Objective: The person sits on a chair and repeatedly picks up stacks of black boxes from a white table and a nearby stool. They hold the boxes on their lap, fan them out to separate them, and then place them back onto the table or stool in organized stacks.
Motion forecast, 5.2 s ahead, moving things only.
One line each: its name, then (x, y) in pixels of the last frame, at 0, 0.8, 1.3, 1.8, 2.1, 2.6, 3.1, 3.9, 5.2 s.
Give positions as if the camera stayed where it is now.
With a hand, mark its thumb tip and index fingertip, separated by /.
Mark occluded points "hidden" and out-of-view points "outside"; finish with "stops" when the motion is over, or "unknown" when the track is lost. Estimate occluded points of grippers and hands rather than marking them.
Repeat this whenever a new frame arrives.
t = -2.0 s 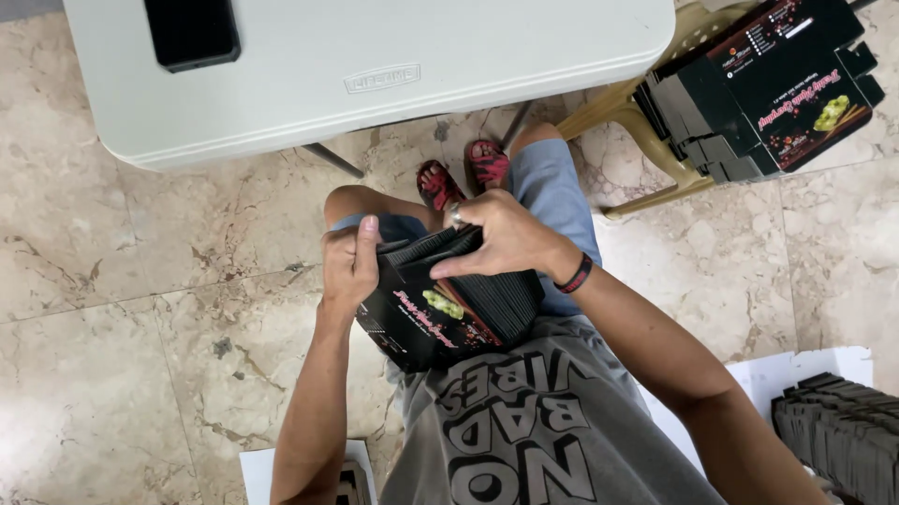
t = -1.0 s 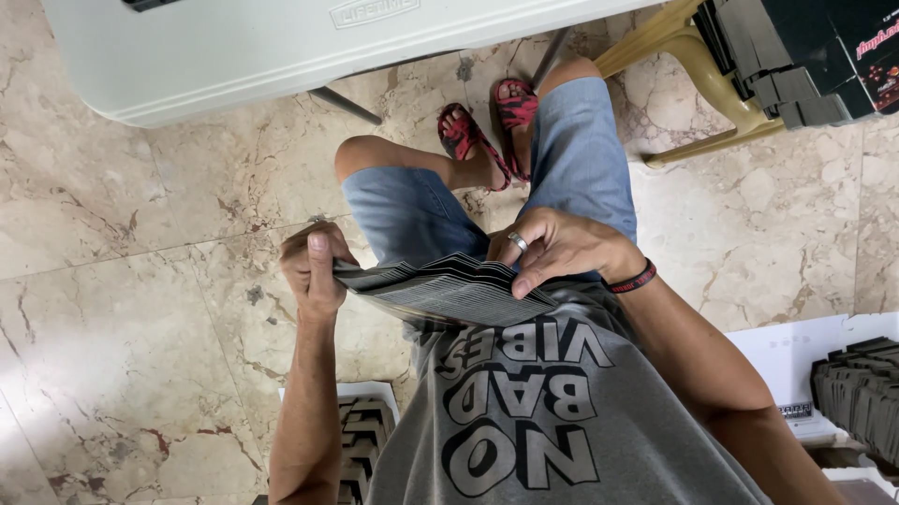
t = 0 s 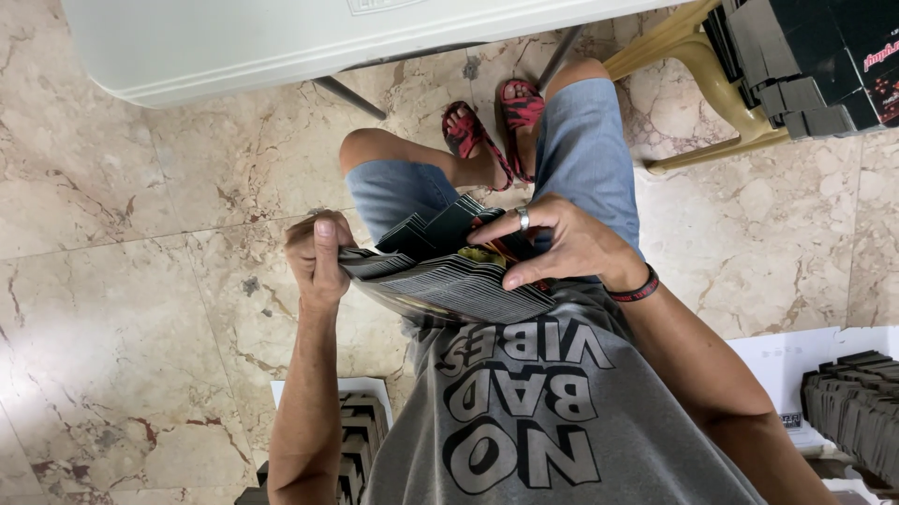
stack of flat black printed boxes: (449, 274) (442, 274) (443, 274) (442, 273) (441, 272) (442, 270) (440, 269) (439, 271) (431, 263)
left hand: (322, 219)/(354, 260) (323, 218)/(352, 257) (324, 219)/(352, 259) (325, 217)/(353, 254) (324, 218)/(353, 253) (329, 215)/(358, 246) (334, 212)/(362, 242) (344, 210)/(369, 239) (332, 208)/(358, 235)
right hand: (505, 289)/(473, 239) (499, 296)/(468, 248) (497, 271)/(471, 230) (495, 294)/(470, 245) (491, 276)/(471, 233) (484, 297)/(460, 244) (489, 247)/(465, 238) (489, 283)/(469, 242) (469, 281)/(450, 238)

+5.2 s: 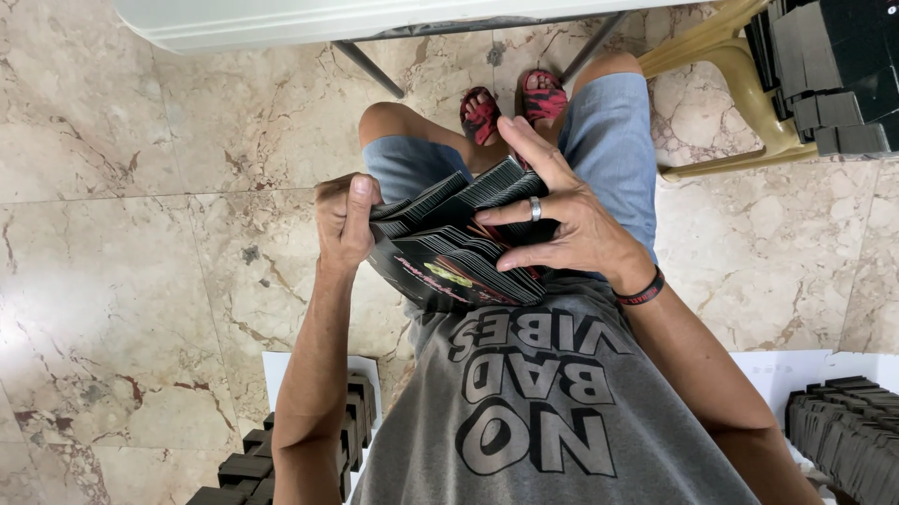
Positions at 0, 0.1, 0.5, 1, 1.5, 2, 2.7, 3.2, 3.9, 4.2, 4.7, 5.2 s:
stack of flat black printed boxes: (455, 245) (456, 245) (452, 252) (448, 249) (451, 252) (459, 252) (498, 248) (488, 246) outside hidden outside hidden
single flat black printed box: (867, 63) (867, 63) (867, 63) (867, 63) (867, 63) (867, 63) outside outside outside outside hidden hidden
left hand: (359, 179)/(381, 210) (359, 179)/(380, 210) (360, 179)/(382, 208) (358, 178)/(382, 209) (360, 177)/(384, 208) (364, 165)/(391, 185) (445, 227)/(433, 170) (425, 223)/(432, 155) outside outside outside outside
right hand: (493, 267)/(480, 221) (492, 263)/(479, 221) (494, 237)/(474, 220) (485, 271)/(474, 220) (489, 246)/(477, 220) (511, 237)/(488, 216) outside outside unknown

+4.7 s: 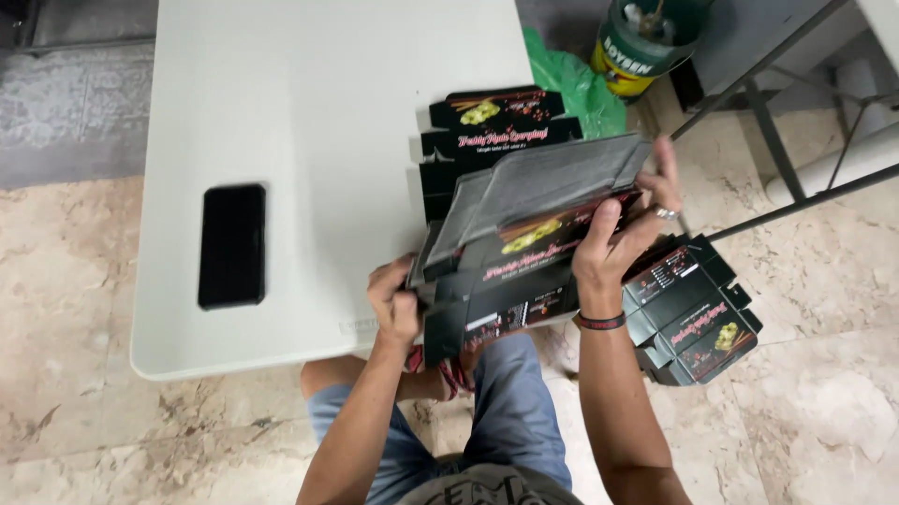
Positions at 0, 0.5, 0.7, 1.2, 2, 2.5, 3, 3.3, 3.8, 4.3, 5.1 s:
stack of flat black printed boxes: (523, 238) (538, 226) (517, 245) (516, 254) (541, 169) (518, 153) (519, 157) (525, 159) (521, 151) stops
left hand: (411, 300)/(430, 272) (448, 290)/(431, 263) (434, 288)/(422, 250) (426, 301)/(404, 260) (455, 236)/(427, 195) (464, 217)/(415, 193) (448, 233)/(424, 216) (446, 237)/(427, 229) (443, 266)/(412, 224) (425, 303)/(419, 279) (617, 415)/(635, 400)
right hand: (612, 196)/(643, 176) (627, 224)/(711, 182) (570, 263)/(663, 193) (589, 272)/(621, 228) (614, 207)/(638, 165) (590, 166)/(607, 164) (589, 226)/(608, 218) (593, 226)/(611, 218) (637, 242)/(652, 220) (730, 336)/(735, 364) (716, 337)/(737, 351)

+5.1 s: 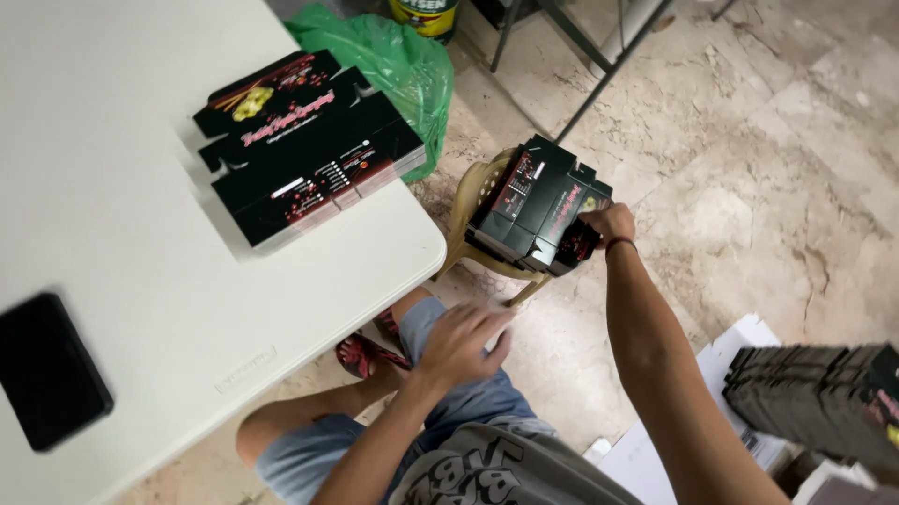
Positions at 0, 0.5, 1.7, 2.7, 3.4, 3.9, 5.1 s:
stack of flat black printed boxes: (542, 206) (547, 208) (558, 205) (244, 381) (199, 355) (235, 328) outside
left hand: (507, 328)/(514, 307) (519, 214)/(505, 213) (546, 198)/(521, 199) (252, 340)/(83, 332) (234, 328)/(121, 298) (243, 320)/(186, 299) outside/(310, 504)
right hand: (576, 219)/(598, 222) (575, 220)/(597, 238) (589, 224)/(607, 229) (363, 259)/(422, 219) (234, 307)/(226, 236) (207, 335)/(226, 241) (323, 464)/(314, 419)

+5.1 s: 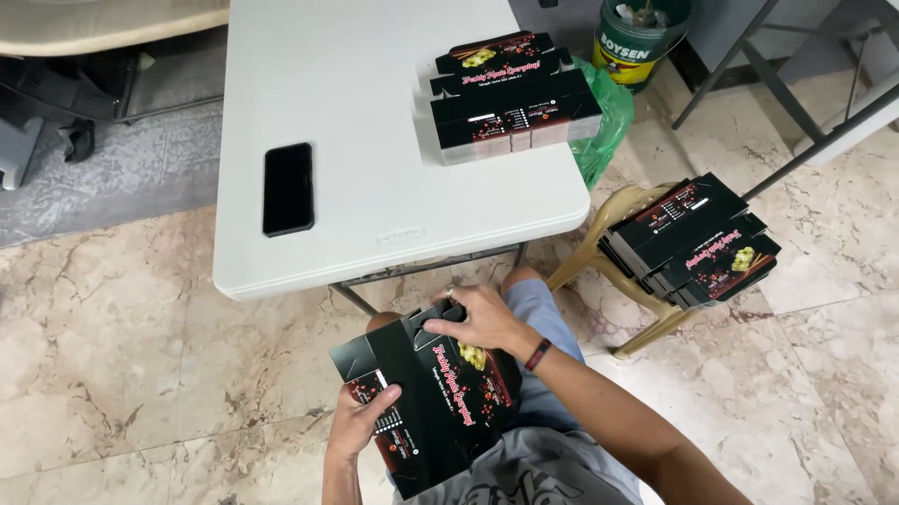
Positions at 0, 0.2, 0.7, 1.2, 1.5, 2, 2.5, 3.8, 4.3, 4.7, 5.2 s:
left hand: (398, 384)/(393, 375) (394, 384)/(386, 362) (377, 409)/(368, 393) (355, 342)/(377, 372) (351, 341)/(366, 372) (374, 339)/(369, 380) (354, 352)/(363, 389) (341, 361)/(359, 394) stops
right hand: (428, 324)/(430, 297) (423, 327)/(433, 309) (412, 362)/(433, 333) (399, 379)/(420, 347) (402, 365)/(420, 341) (416, 373)/(421, 341) (491, 406)/(469, 387) (461, 374)/(439, 362) (465, 391)/(443, 363) (460, 384)/(436, 365) (468, 387)/(444, 361)

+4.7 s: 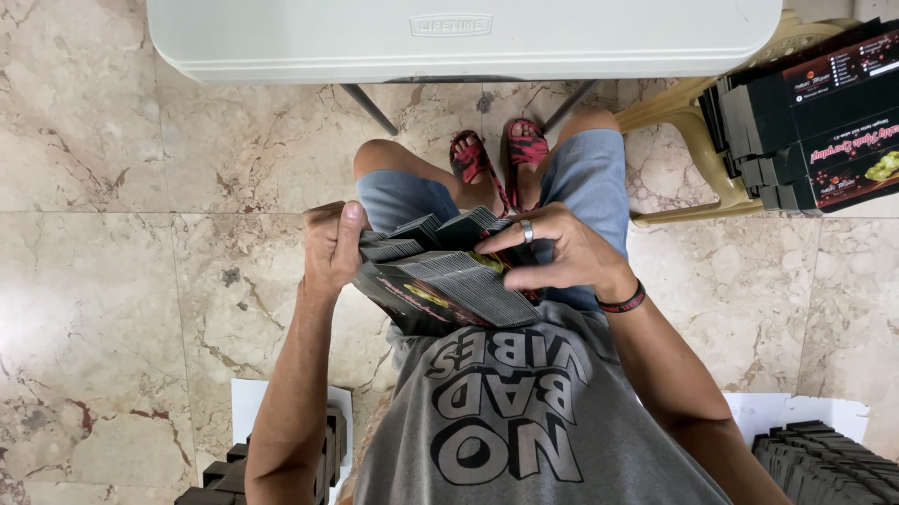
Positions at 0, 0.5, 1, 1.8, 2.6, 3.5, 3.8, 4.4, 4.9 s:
stack of flat black printed boxes: (447, 278) (447, 277) (446, 275) (446, 273) (444, 274) (446, 272) (444, 271) (477, 254) (479, 256)
left hand: (349, 205)/(361, 247) (348, 205)/(365, 244) (349, 205)/(363, 246) (351, 206)/(362, 245) (352, 206)/(360, 246) (353, 206)/(365, 244) (358, 200)/(363, 243) (416, 139)/(395, 196) (395, 144)/(397, 198)
right hand: (501, 276)/(476, 246) (506, 273)/(484, 237) (496, 292)/(474, 246) (497, 282)/(474, 240) (491, 253)/(472, 239) (483, 282)/(466, 242) (487, 246)/(468, 234) (549, 207)/(533, 197) (530, 274)/(529, 207)

